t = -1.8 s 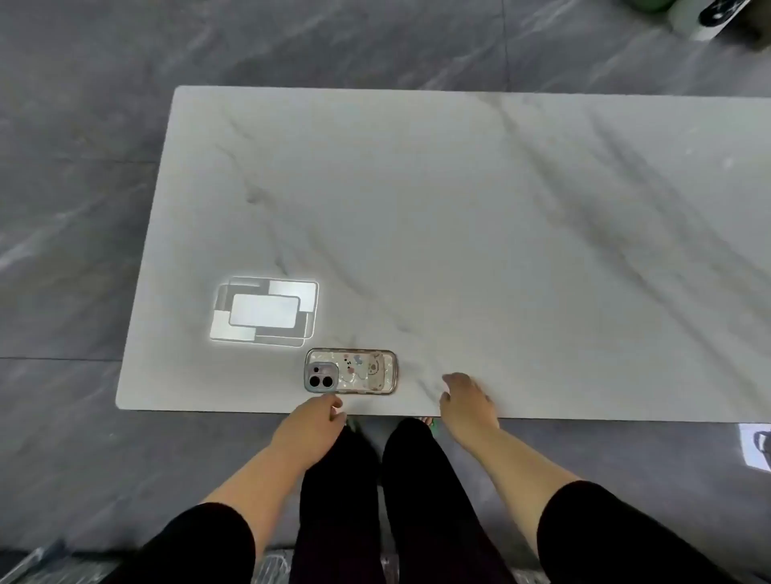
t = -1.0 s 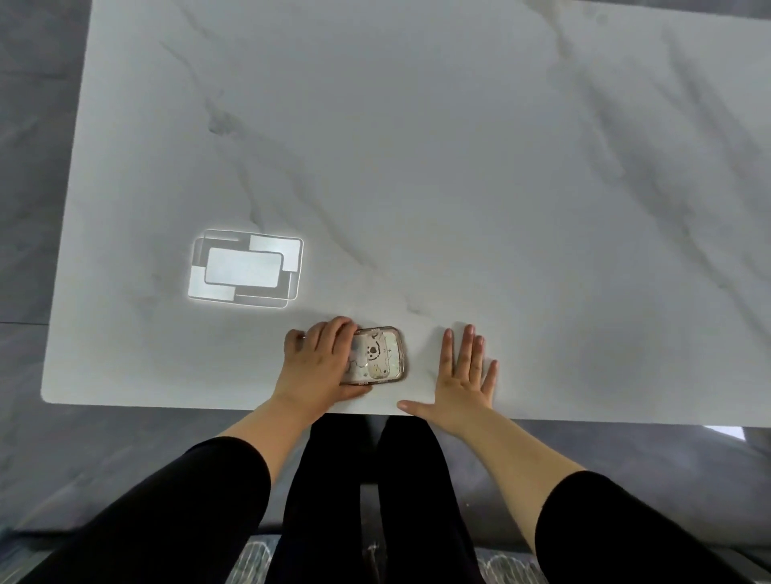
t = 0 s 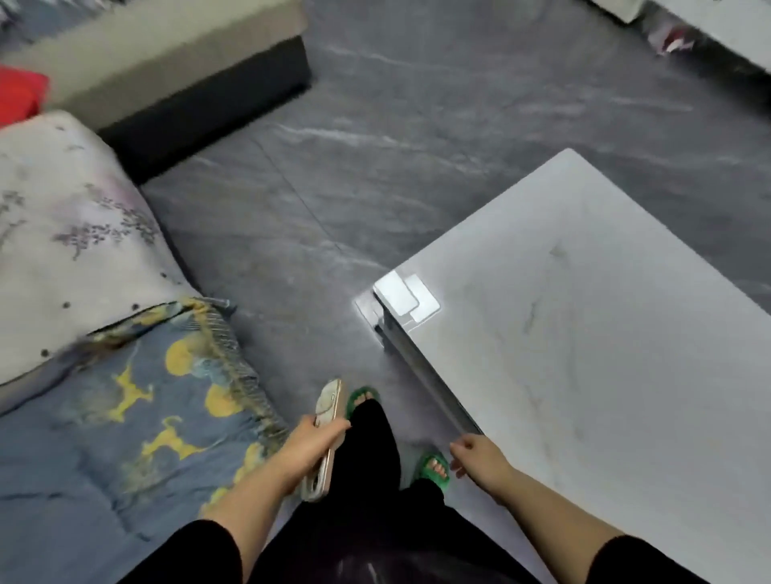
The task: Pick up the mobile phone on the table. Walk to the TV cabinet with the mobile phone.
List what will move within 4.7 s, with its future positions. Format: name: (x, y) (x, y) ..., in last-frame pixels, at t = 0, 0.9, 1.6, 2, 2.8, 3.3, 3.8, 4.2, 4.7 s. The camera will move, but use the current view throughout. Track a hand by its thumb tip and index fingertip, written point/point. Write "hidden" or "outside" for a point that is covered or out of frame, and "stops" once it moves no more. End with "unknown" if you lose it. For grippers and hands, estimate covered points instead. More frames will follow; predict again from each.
phone in clear cartoon case: (324, 438) (193, 207) (298, 38) outside outside outside outside outside outside
left hand: (347, 420)/(335, 425) (213, 193)/(212, 207) (314, 35)/(310, 44) outside outside outside outside outside outside
right hand: (454, 449)/(457, 466) (345, 248)/(341, 255) (392, 70)/(385, 67) (445, 92)/(439, 89) (677, 26)/(668, 30) (769, 74)/(763, 70) outside outside outside

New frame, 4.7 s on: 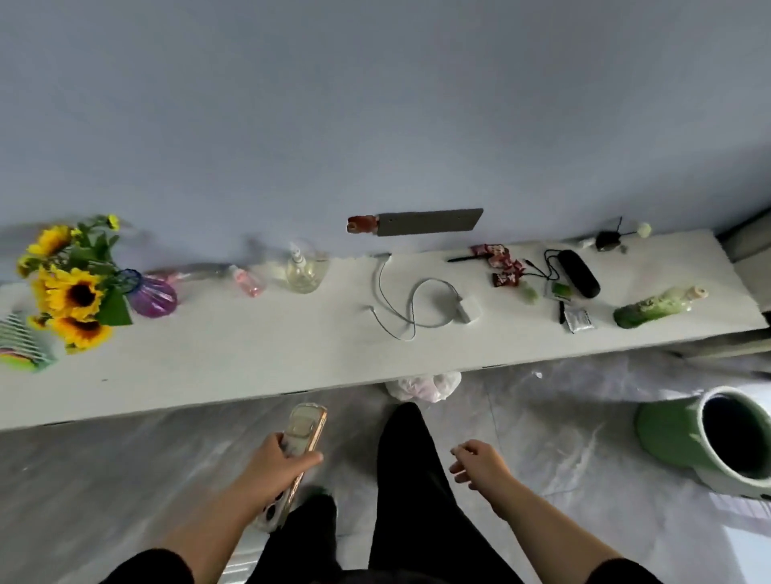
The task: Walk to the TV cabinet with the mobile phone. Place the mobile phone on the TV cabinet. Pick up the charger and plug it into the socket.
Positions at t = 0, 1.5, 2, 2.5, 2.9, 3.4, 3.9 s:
phone in clear cartoon case: (292, 465) (338, 317) stops
white charger plug: (469, 309) (469, 309) (469, 309) (467, 307) (451, 301) (406, 272) (398, 237)
left hand: (322, 456)/(298, 445) (356, 339)/(341, 303) (453, 312)/(446, 310) (477, 299)/(449, 301) (457, 294)/(452, 299) (411, 263)/(412, 265) (406, 223)/(409, 240)
right hand: (456, 451)/(451, 461) (381, 348)/(433, 322) (459, 329)/(490, 311) (450, 335)/(487, 309) (447, 334)/(489, 308) (417, 340)/(437, 295) (415, 341)/(436, 295)

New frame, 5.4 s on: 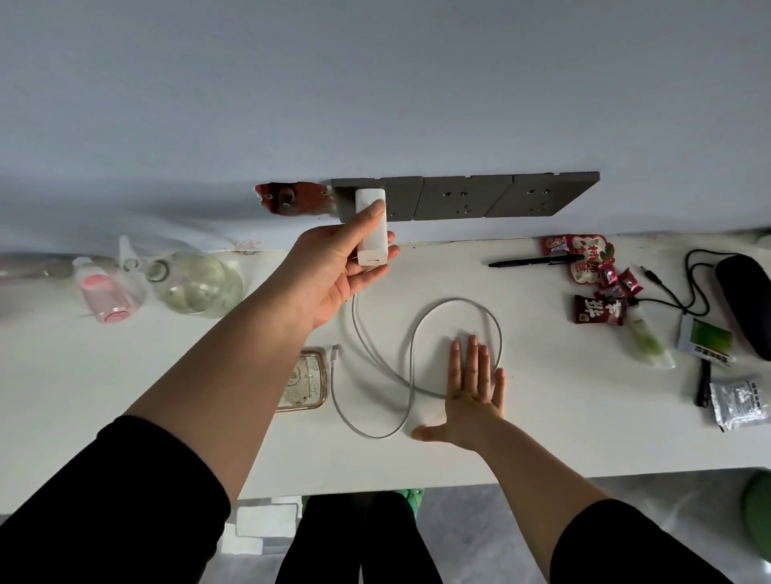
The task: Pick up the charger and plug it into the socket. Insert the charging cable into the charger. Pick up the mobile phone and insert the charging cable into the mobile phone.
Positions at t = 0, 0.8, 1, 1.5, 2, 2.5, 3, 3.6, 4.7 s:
phone in clear cartoon case: (295, 380) (295, 380) (295, 380) (295, 380) (295, 380) (295, 380) (295, 380) (295, 380) (262, 383)
white charging cable: (412, 361) (412, 361) (412, 361) (413, 368) (413, 366) (413, 364) (416, 362) (418, 361) (373, 381)
left hand: (377, 204)/(385, 227) (355, 350)/(331, 334) (376, 294)/(349, 275) (361, 304)/(374, 294) (377, 282)/(394, 285) (372, 274)/(388, 279) (372, 270)/(389, 272) (305, 329)/(317, 343) (229, 435)/(242, 426)
right hand: (407, 435)/(460, 344) (404, 437)/(459, 342) (404, 436)/(460, 342) (407, 438)/(459, 344) (405, 437)/(459, 343) (403, 437)/(459, 343) (406, 437)/(460, 344) (405, 437)/(460, 343) (259, 415)/(262, 336)

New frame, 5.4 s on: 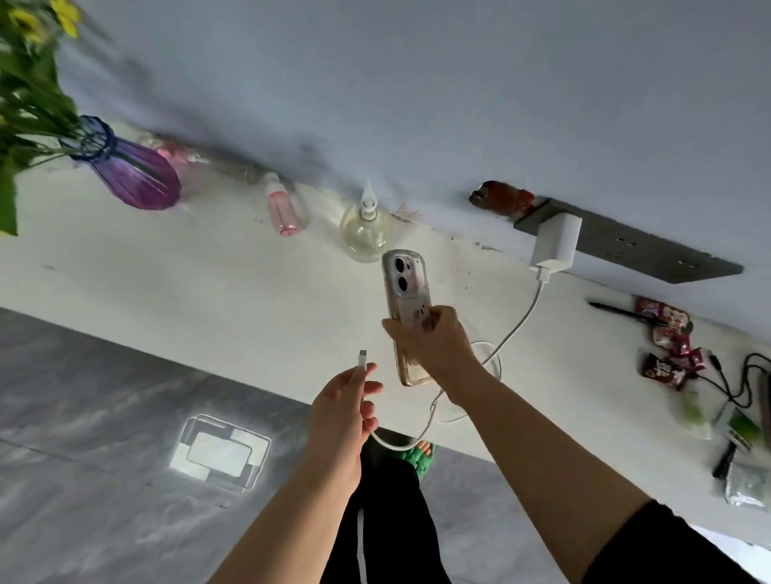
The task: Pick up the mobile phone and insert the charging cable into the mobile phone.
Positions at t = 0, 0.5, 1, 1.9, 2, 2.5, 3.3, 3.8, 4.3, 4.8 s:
phone in clear cartoon case: (410, 317) (547, 309) (588, 284) (602, 281) (605, 282) (599, 286) (486, 301) (425, 326) (370, 332) (365, 326)
white charging cable: (488, 359) (475, 412) (535, 480) (535, 478) (535, 477) (531, 473) (600, 421) (596, 409) (529, 361) (499, 365)
left hand: (364, 366)/(378, 365) (432, 381)/(453, 382) (555, 404)/(593, 421) (545, 405)/(591, 418) (543, 408)/(589, 421) (526, 402)/(566, 414) (527, 282)/(506, 279) (410, 297)/(436, 272) (323, 357)/(331, 276) (327, 343)/(332, 292)
right hand: (383, 320)/(415, 317) (545, 302)/(494, 299) (584, 270)/(557, 252) (602, 270)/(570, 242) (604, 273)/(579, 241) (591, 276)/(579, 242) (490, 339)/(482, 289) (425, 418)/(445, 337) (394, 371)/(408, 308) (381, 362)/(403, 300)

